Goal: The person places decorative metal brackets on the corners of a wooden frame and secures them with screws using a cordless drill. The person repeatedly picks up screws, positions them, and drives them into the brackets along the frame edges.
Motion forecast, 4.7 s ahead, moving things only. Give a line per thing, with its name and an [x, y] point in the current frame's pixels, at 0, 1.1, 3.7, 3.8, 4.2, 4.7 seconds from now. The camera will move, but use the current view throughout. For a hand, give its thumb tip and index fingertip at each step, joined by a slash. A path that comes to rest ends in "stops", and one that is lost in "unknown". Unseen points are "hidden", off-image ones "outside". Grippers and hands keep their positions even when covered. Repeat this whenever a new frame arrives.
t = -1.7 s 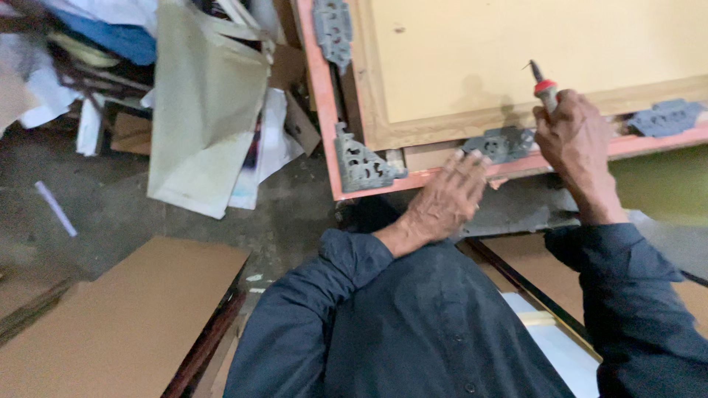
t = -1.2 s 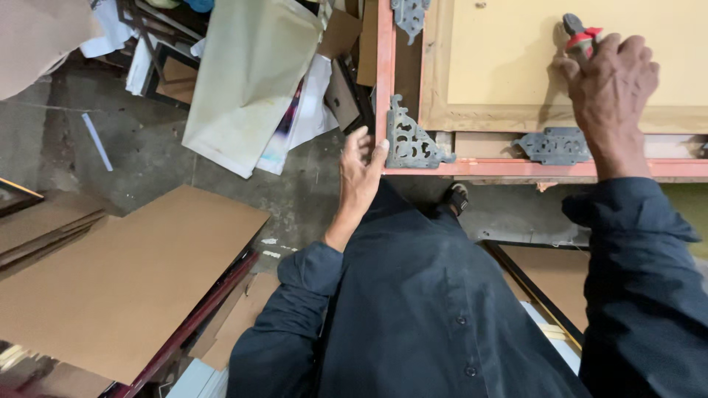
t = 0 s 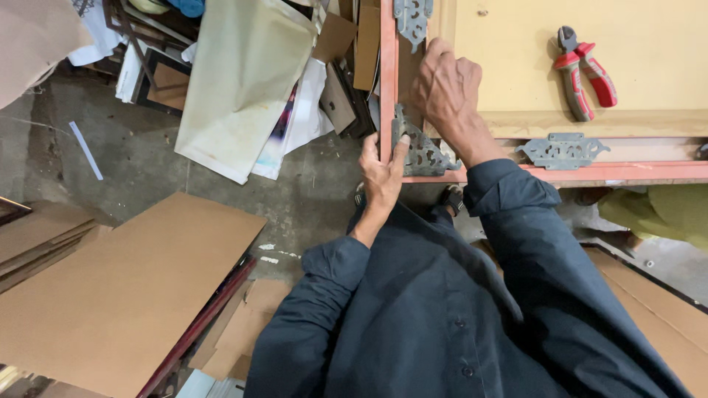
left hand: [406, 140]/[392, 134] [376, 131]/[387, 131] unknown
right hand: [425, 74]/[442, 57] [470, 116]/[490, 96] outside outside outside outside

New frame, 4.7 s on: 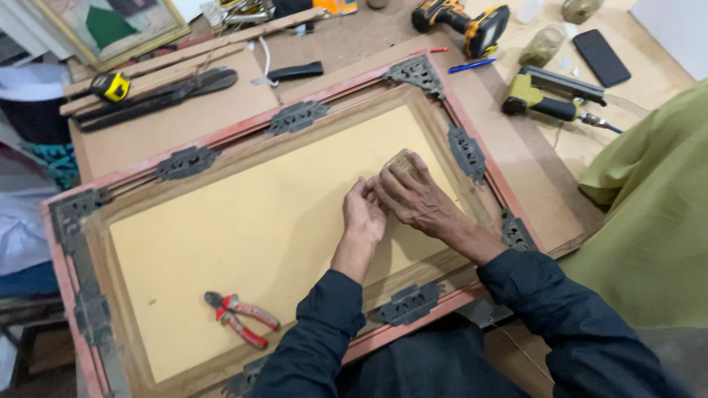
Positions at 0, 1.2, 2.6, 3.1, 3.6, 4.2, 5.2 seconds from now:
glass screw jar: [400, 170] [387, 176] [504, 144] stops
orange and black cordless drill: [448, 15] [448, 15] hidden [537, 96] [525, 333] [536, 328] [500, 337]
bunch of small brass screws: hidden [368, 201] [316, 203] stops
small brass screw: hidden hidden hidden hidden [444, 240] [453, 244] [414, 295]
left hand: [360, 177]/[380, 174] [365, 186]/[371, 181] [395, 179]/[392, 167] [401, 164]/[401, 161] [424, 230]/[428, 228] [445, 243]/[455, 243] [413, 334]/[399, 300]

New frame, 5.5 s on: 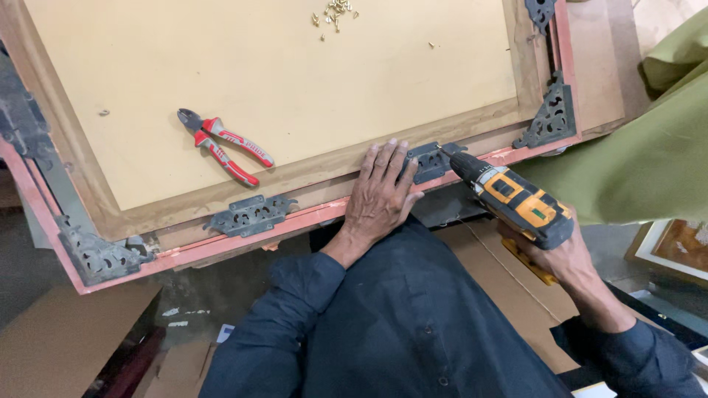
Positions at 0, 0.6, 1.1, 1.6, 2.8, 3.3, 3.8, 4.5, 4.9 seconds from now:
orange and black cordless drill: [518, 203] [519, 203] [517, 175] [515, 168] [560, 218] [551, 210] [561, 222] [622, 218] [612, 208]
small brass screw: [431, 45] [431, 45] [431, 45] [431, 45] [453, 95] [453, 113] [467, 123] [499, 130] [482, 135]
left hand: [422, 196]/[412, 160] [421, 197]/[413, 161] [421, 195]/[411, 159] [420, 193]/[412, 159] [456, 93]/[454, 96] [457, 103]/[465, 111] [469, 125]/[472, 120] [475, 193]/[485, 165] [418, 196]/[398, 137]
right hand: [500, 228]/[508, 215] [497, 228]/[505, 217] [501, 207]/[512, 193] [508, 201]/[512, 179] [515, 234]/[533, 213] [503, 227]/[517, 206] [520, 237]/[533, 220] [569, 241]/[587, 220] [569, 238]/[580, 217]

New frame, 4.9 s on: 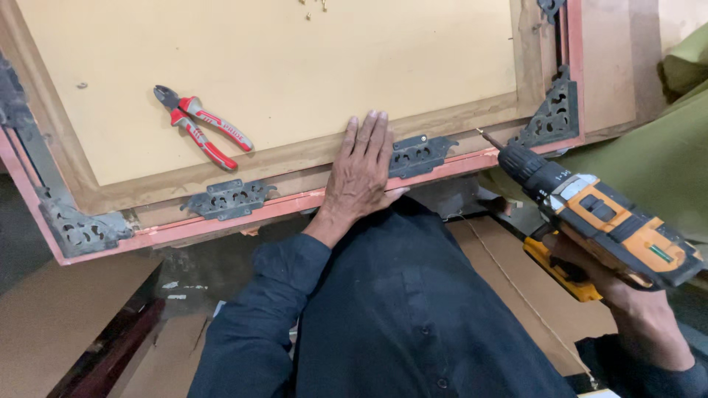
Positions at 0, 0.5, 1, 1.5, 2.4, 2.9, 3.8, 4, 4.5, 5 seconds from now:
orange and black cordless drill: [603, 219] [583, 207] [574, 195] [590, 189] [595, 187] [597, 184] [537, 180] [510, 181] [494, 186] [487, 185]
small brass screw: [479, 130] [460, 146] [448, 160] [459, 151] [463, 148] [465, 146] [420, 147] [406, 145] [402, 146] [400, 145]
left hand: [405, 190]/[386, 128] [406, 188]/[386, 130] [408, 195]/[385, 133] [435, 191]/[426, 141] [416, 197]/[403, 171] [405, 180]/[381, 149] [403, 177]/[368, 139] stops
right hand: [554, 247]/[568, 226] [554, 240]/[565, 213] [555, 236]/[567, 213] [561, 229]/[569, 207] [564, 225]/[572, 203] [561, 224]/[571, 200] [519, 217]/[523, 192] [494, 213]/[493, 193] [475, 218]/[484, 202] [477, 216]/[490, 206]

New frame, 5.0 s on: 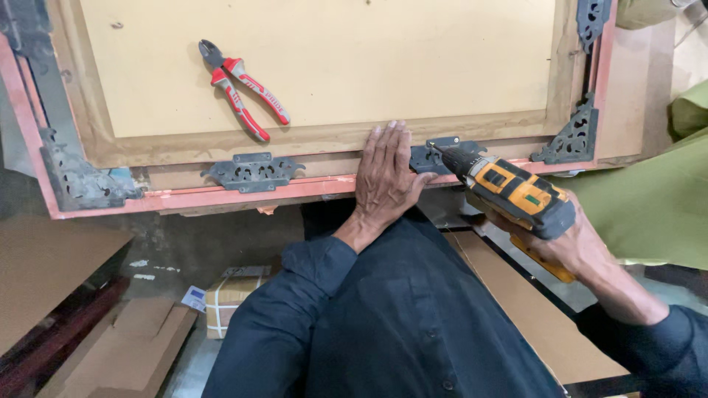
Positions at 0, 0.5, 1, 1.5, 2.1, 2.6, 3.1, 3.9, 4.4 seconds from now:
orange and black cordless drill: [512, 192] [503, 182] [557, 198] [541, 221] [514, 216] [519, 226] [576, 224] [580, 170] [560, 142]
small brass screw: hidden hidden hidden hidden [437, 101] [455, 115] [462, 139] [472, 175] [459, 170]
left hand: [431, 176]/[406, 129] [433, 174]/[408, 129] [427, 138]/[393, 96] [373, 2]/outside [432, 87]/[436, 91] [456, 107]/[458, 111] [444, 199]/[451, 153] [439, 182]/[440, 157] [442, 182]/[439, 156]
right hand: [500, 221]/[511, 213] [493, 214]/[497, 185] [529, 234]/[549, 222] [504, 242]/[519, 222] [471, 231]/[483, 214] [480, 233]/[495, 216] [541, 257]/[554, 229] [561, 219]/[573, 206] [555, 197]/[564, 187]

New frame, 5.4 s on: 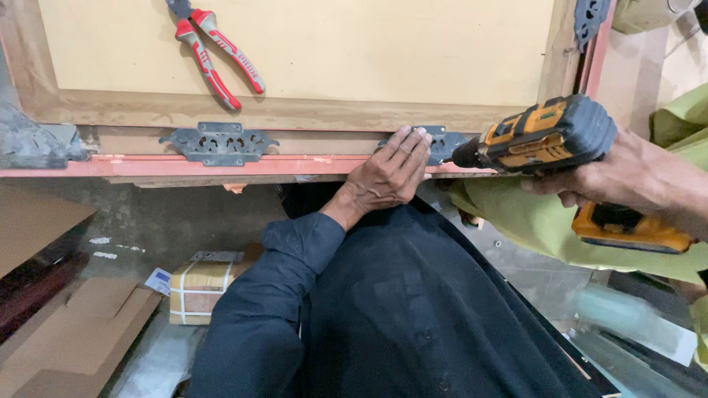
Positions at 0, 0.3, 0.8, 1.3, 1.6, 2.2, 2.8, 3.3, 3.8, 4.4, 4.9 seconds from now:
orange and black cordless drill: [542, 138] [545, 139] [535, 139] [536, 139] [530, 141] [625, 148] [518, 198] [513, 219] [501, 238] [512, 246] [521, 191]
small brass screw: hidden hidden hidden hidden hidden hidden hidden [423, 13] [469, 97] [470, 121] hidden
left hand: [423, 173]/[423, 147] [421, 173]/[423, 146] [421, 173]/[423, 147] [421, 172]/[423, 147] [420, 171]/[423, 145] [401, 54]/[392, 26] outside [420, 5]/[425, 2] [461, 92]/[463, 99] [463, 106]/[469, 113] [413, 198]/[435, 141]
right hand: [537, 193]/[541, 182] [536, 195]/[543, 178] [536, 191]/[529, 172] [536, 189]/[529, 175] [519, 189]/[506, 158] [566, 228]/[573, 194] [480, 231]/[489, 213] [478, 224]/[501, 196] [466, 244]/[490, 224] [476, 244]/[500, 221] [491, 229]/[500, 199]

